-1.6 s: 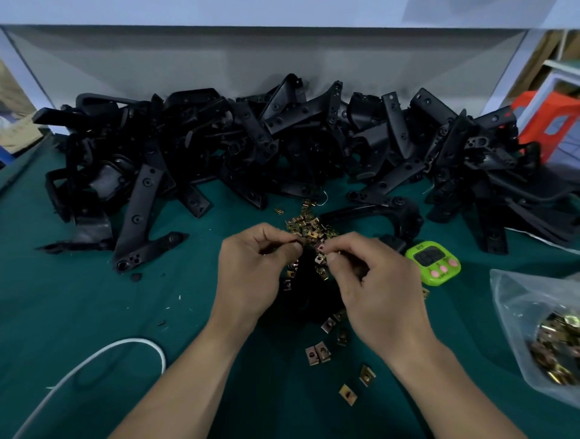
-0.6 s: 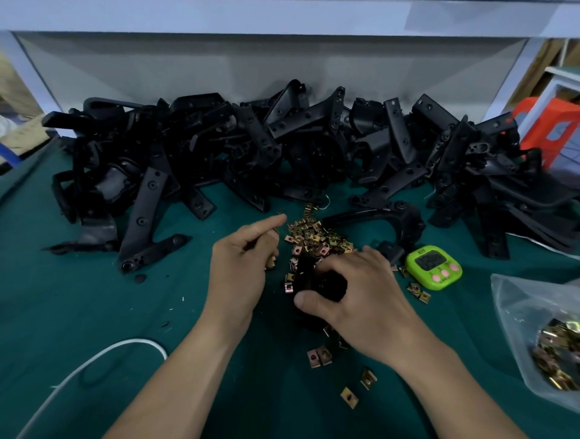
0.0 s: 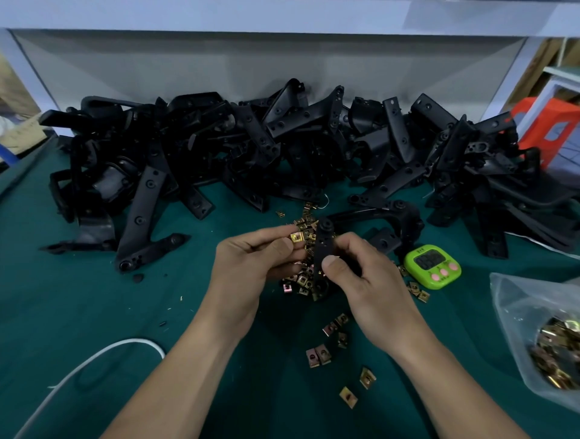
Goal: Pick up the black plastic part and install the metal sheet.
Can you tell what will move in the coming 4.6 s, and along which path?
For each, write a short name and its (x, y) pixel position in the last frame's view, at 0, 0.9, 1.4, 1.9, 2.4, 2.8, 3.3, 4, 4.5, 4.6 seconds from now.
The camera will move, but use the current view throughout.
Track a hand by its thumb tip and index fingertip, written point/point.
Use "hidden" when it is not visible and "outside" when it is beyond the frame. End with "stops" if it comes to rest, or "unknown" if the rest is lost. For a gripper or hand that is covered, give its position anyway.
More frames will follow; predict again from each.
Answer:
black plastic bracket: (326, 252) (324, 256) (321, 265) (312, 273) (305, 269) (343, 292) (334, 290) (356, 262) (352, 257) (351, 257)
brass metal clip: (297, 238) (308, 250) (305, 255) (303, 265) (334, 284) (358, 298) (327, 291) (361, 247) (359, 233) (357, 231)
brass metal clip: hidden hidden hidden hidden hidden hidden hidden (265, 260) (288, 234) (288, 233)
left hand: (290, 242)/(297, 229) (302, 250)/(303, 239) (302, 255)/(300, 239) (303, 269)/(301, 245) (302, 252)/(302, 230) (302, 244)/(311, 231) (249, 243)/(271, 229) (283, 251)/(289, 249) (281, 241)/(288, 232) (285, 244)/(290, 230)
right hand: (325, 257)/(322, 261) (322, 261)/(324, 264) (317, 270)/(322, 267) (306, 278)/(313, 277) (327, 264)/(317, 248) (356, 295)/(346, 288) (350, 291)/(347, 280) (368, 270)/(355, 268) (358, 289)/(346, 250) (360, 288)/(344, 245)

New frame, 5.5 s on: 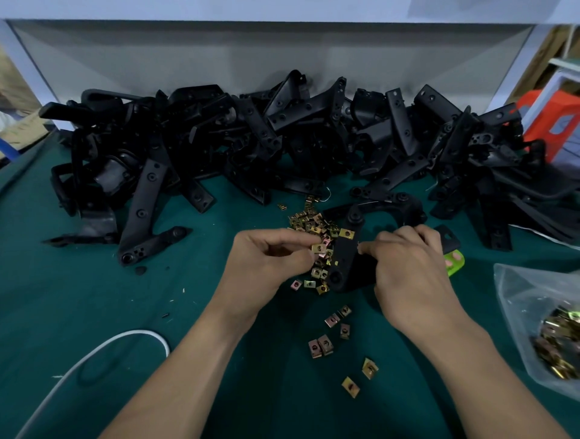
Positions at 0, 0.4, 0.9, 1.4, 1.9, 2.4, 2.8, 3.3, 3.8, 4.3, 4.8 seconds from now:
black plastic bracket: (352, 261) (351, 263) (353, 262) (353, 263) (349, 264) (343, 273) (343, 275) (322, 262) (327, 261) (341, 259) outside
brass metal clip: (346, 234) (346, 239) (347, 237) (347, 240) (344, 240) (337, 256) (334, 257) (318, 241) (324, 241) (329, 235) hidden
brass metal clip: (319, 249) (326, 262) (330, 266) (329, 270) (328, 267) (329, 286) (334, 289) (308, 272) (317, 276) (322, 272) outside
left hand: (315, 256)/(320, 242) (324, 265)/(330, 252) (325, 271)/(331, 256) (325, 273)/(331, 258) (323, 269)/(326, 264) (323, 285)/(323, 264) (329, 285)/(330, 256) (300, 249)/(321, 244) (315, 241)/(328, 249) (339, 255)/(336, 242) outside
right hand: (390, 272)/(352, 257) (374, 262)/(357, 260) (383, 274)/(355, 261) (386, 262)/(356, 260) (387, 267)/(352, 258) (371, 274)/(351, 275) (363, 277)/(352, 277) (359, 292)/(327, 268) (350, 280)/(325, 267) (369, 270)/(340, 260) outside

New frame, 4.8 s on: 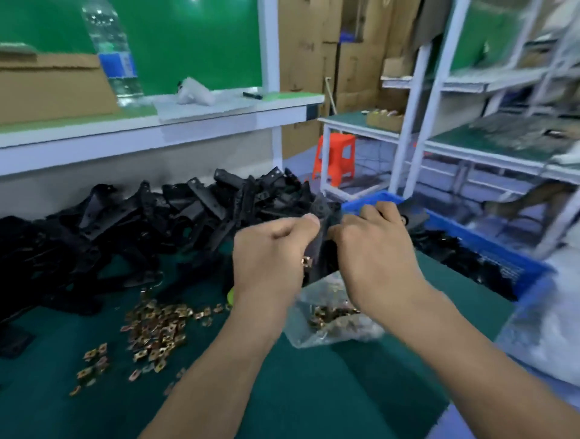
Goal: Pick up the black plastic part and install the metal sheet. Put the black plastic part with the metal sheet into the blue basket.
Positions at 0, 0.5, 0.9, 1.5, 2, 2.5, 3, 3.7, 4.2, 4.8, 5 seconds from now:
black plastic bracket: (322, 243) (454, 250) (438, 225) hidden hidden hidden hidden hidden hidden hidden hidden
black plastic bracket: hidden hidden hidden hidden (185, 248) (160, 250) (141, 343) (157, 298) (164, 316) (185, 313) (186, 312)
left hand: (316, 216)/(310, 256) (448, 241)/(444, 237) (397, 196)/(383, 201) (195, 242)/(203, 226) (156, 288)/(134, 264) (121, 284)/(130, 269) (121, 321)/(114, 312) (139, 345)/(133, 314) (141, 315)/(137, 344) (138, 340)/(138, 334) (126, 331)/(132, 327)
right hand: (357, 255)/(338, 255) (488, 265)/(470, 259) (447, 237)/(446, 227) (263, 229)/(250, 225) (181, 254)/(189, 235) (179, 241)/(160, 236) (203, 336)/(173, 341) (163, 330)/(152, 287) (206, 322)/(189, 306) (207, 323)/(196, 302) (207, 322)/(198, 300)

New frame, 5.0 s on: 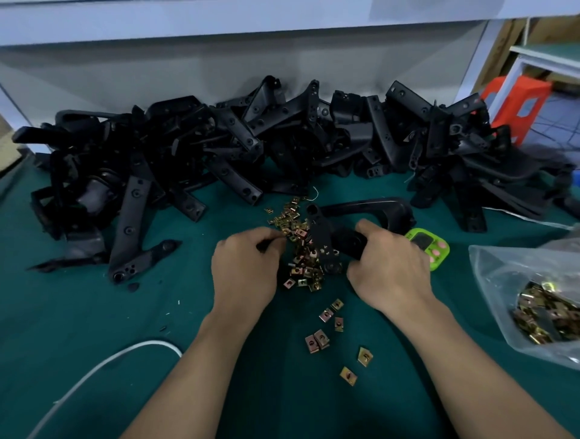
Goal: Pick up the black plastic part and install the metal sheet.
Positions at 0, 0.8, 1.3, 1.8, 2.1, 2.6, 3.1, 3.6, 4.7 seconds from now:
brass metal clip: hidden (304, 232) (303, 237) (304, 228) (307, 236) (308, 231) (309, 225) (326, 218) (317, 235)
brass metal clip: hidden hidden hidden hidden hidden hidden hidden (292, 282) (318, 259)
left hand: (282, 238)/(288, 236) (301, 236)/(299, 219) (307, 244)/(304, 229) (302, 230)/(302, 223) (305, 227)/(307, 238) (307, 230)/(303, 251) (301, 209)/(309, 237) (295, 288)/(292, 273) (320, 258)/(312, 271)
right hand: (359, 261)/(353, 233) (361, 262)/(355, 234) (361, 263)/(353, 236) (362, 263)/(354, 237) (371, 266)/(358, 246) (389, 263)/(363, 245) (367, 264)/(353, 253) (374, 256)/(355, 232) (380, 266)/(363, 252)

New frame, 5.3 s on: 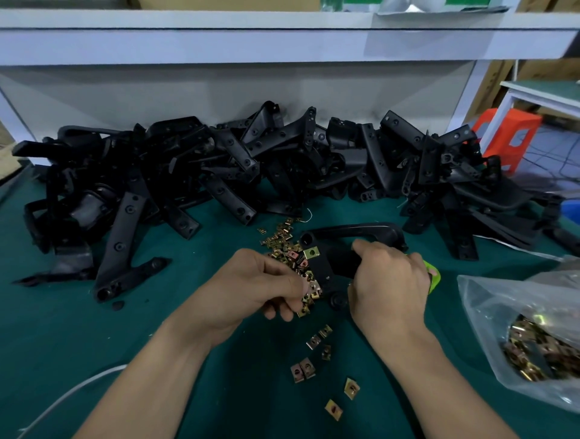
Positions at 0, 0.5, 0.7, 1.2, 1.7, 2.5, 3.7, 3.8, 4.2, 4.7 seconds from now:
black plastic bracket: (332, 266) (334, 265) (341, 262) (337, 265) (334, 265) (343, 261) (343, 259) (343, 259) (346, 258) (335, 263)
brass metal clip: (312, 253) (314, 251) (321, 247) (316, 250) (313, 253) (325, 242) (325, 243) (325, 242) (327, 238) (315, 246)
brass metal clip: (314, 286) (319, 285) (315, 284) (320, 284) (324, 288) (327, 280) (329, 277) (329, 277) (336, 271) (339, 274)
left hand: (308, 289)/(303, 302) (312, 290)/(311, 301) (311, 287)/(307, 298) (313, 288)/(313, 300) (319, 289)/(315, 300) (324, 281)/(328, 278) (328, 277)/(331, 281) (329, 276)/(330, 281) (333, 271)/(338, 278) (336, 274)/(327, 279)
right hand: (379, 296)/(363, 275) (369, 303)/(361, 278) (365, 297)/(362, 277) (371, 298)/(364, 276) (373, 298)/(361, 276) (378, 287)/(369, 272) (389, 291)/(367, 270) (389, 291)/(369, 268) (394, 284)/(373, 268) (380, 295)/(364, 278)

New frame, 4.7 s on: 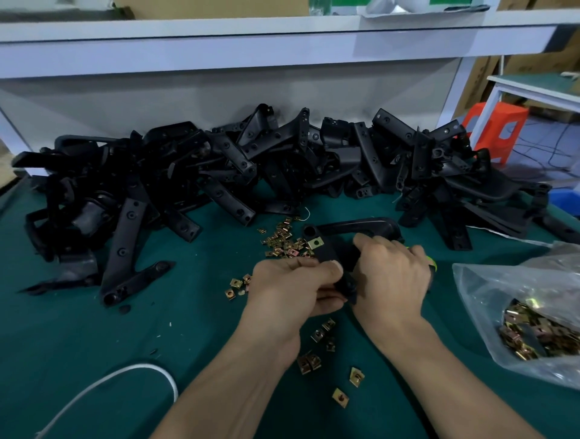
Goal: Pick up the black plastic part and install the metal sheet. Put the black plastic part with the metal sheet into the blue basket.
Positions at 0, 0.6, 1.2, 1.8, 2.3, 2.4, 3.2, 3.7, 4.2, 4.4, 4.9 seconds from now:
black plastic bracket: (335, 258) (345, 257) outside outside hidden hidden hidden hidden hidden hidden hidden
black plastic bracket: hidden hidden hidden hidden hidden hidden hidden (335, 128) (315, 243) (312, 244) (308, 277)
brass metal clip: (315, 243) (328, 241) (572, 138) hidden hidden hidden hidden hidden hidden hidden hidden
left hand: (336, 268)/(328, 273) (339, 270)/(339, 277) (523, 167)/(569, 172) outside outside outside (259, 213)/(239, 182) (259, 208)/(238, 182) (293, 250)/(302, 235) (288, 267)/(297, 245) (253, 281)/(296, 272)
right hand: (379, 287)/(363, 271) (389, 290)/(373, 274) outside outside outside outside (318, 195)/(324, 158) (334, 134)/(324, 132) (329, 234)/(321, 228) (333, 244)/(329, 235) (311, 282)/(313, 256)

